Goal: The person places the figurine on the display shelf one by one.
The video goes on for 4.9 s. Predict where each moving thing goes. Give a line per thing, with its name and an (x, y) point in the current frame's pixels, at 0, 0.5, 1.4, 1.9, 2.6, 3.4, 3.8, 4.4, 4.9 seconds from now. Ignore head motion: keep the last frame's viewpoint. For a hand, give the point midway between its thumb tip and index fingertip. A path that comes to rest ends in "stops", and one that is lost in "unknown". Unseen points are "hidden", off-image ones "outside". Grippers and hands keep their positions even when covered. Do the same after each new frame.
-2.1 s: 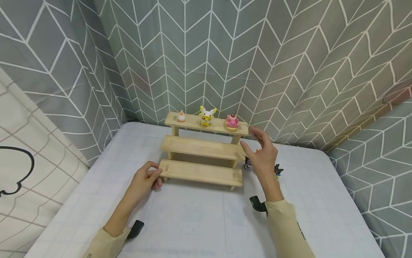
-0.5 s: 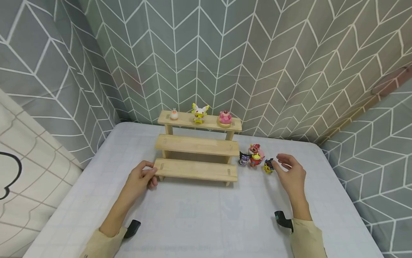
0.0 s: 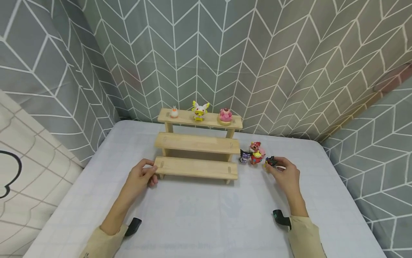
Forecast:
yellow Pikachu figurine in black hood: (271, 163) (270, 162) (271, 162) (269, 163) (270, 161) (273, 156) (271, 153) (267, 151) (257, 150)
right hand: (270, 163) (270, 164) (269, 163) (269, 163) (269, 163) (274, 158) (273, 155) (268, 153) (258, 151)

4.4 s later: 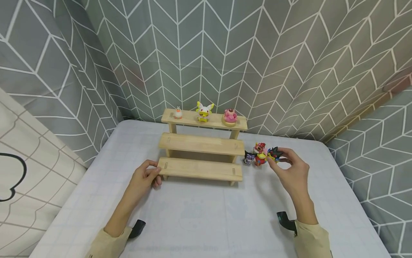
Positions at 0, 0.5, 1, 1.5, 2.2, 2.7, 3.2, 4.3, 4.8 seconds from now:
yellow Pikachu figurine in black hood: (274, 154) (263, 152) (247, 149) (231, 147) (207, 141) (195, 140) (183, 139) (175, 136) (176, 137)
right hand: (273, 155) (263, 153) (246, 150) (229, 148) (204, 143) (191, 142) (179, 140) (171, 136) (172, 138)

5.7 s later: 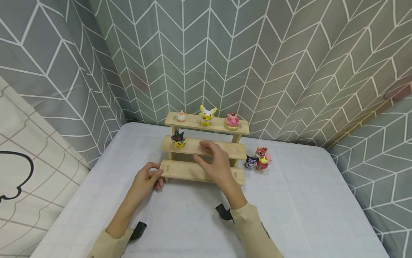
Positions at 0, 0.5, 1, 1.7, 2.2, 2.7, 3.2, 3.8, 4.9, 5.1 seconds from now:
green alien figurine in red suit: (263, 163) (263, 163) (263, 163) (263, 163) (263, 163) (263, 163) (263, 163) (266, 162) (270, 156) (270, 155)
right hand: (195, 150) (204, 152) (232, 150) (270, 153) (270, 156) (266, 160) (262, 163) (266, 163) (269, 156) (268, 155)

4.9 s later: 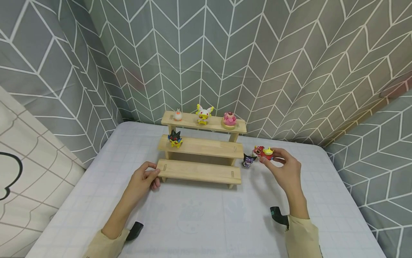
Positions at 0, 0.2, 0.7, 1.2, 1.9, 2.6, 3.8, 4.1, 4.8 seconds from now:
green alien figurine in red suit: (267, 154) (266, 153) (264, 152) (257, 153) (247, 151) (227, 147) (205, 141) (202, 140) (201, 140)
right hand: (266, 155) (265, 154) (263, 152) (255, 154) (244, 153) (225, 147) (201, 140) (199, 140) (197, 140)

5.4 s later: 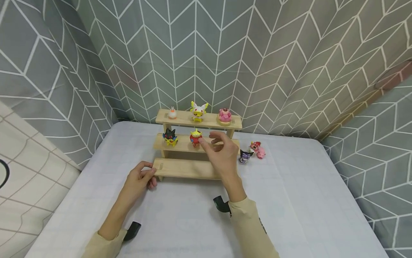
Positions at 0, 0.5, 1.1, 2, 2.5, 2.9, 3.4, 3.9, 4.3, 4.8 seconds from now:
black and purple Kuromi figurine: (245, 156) (245, 156) (245, 156) (245, 156) (245, 156) (245, 156) (245, 156) (245, 155) (247, 153) (254, 147)
right hand: (204, 137) (229, 136) (252, 138) (256, 148) (251, 152) (246, 157) (245, 158) (245, 158) (247, 156) (255, 150)

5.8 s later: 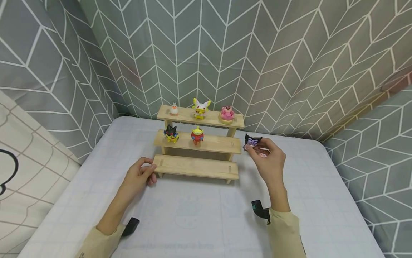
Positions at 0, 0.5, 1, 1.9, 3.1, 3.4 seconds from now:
black and purple Kuromi figurine: (252, 142) (238, 141) (228, 140) stops
right hand: (251, 145) (236, 144) (226, 142) (227, 144) (265, 141) (265, 143)

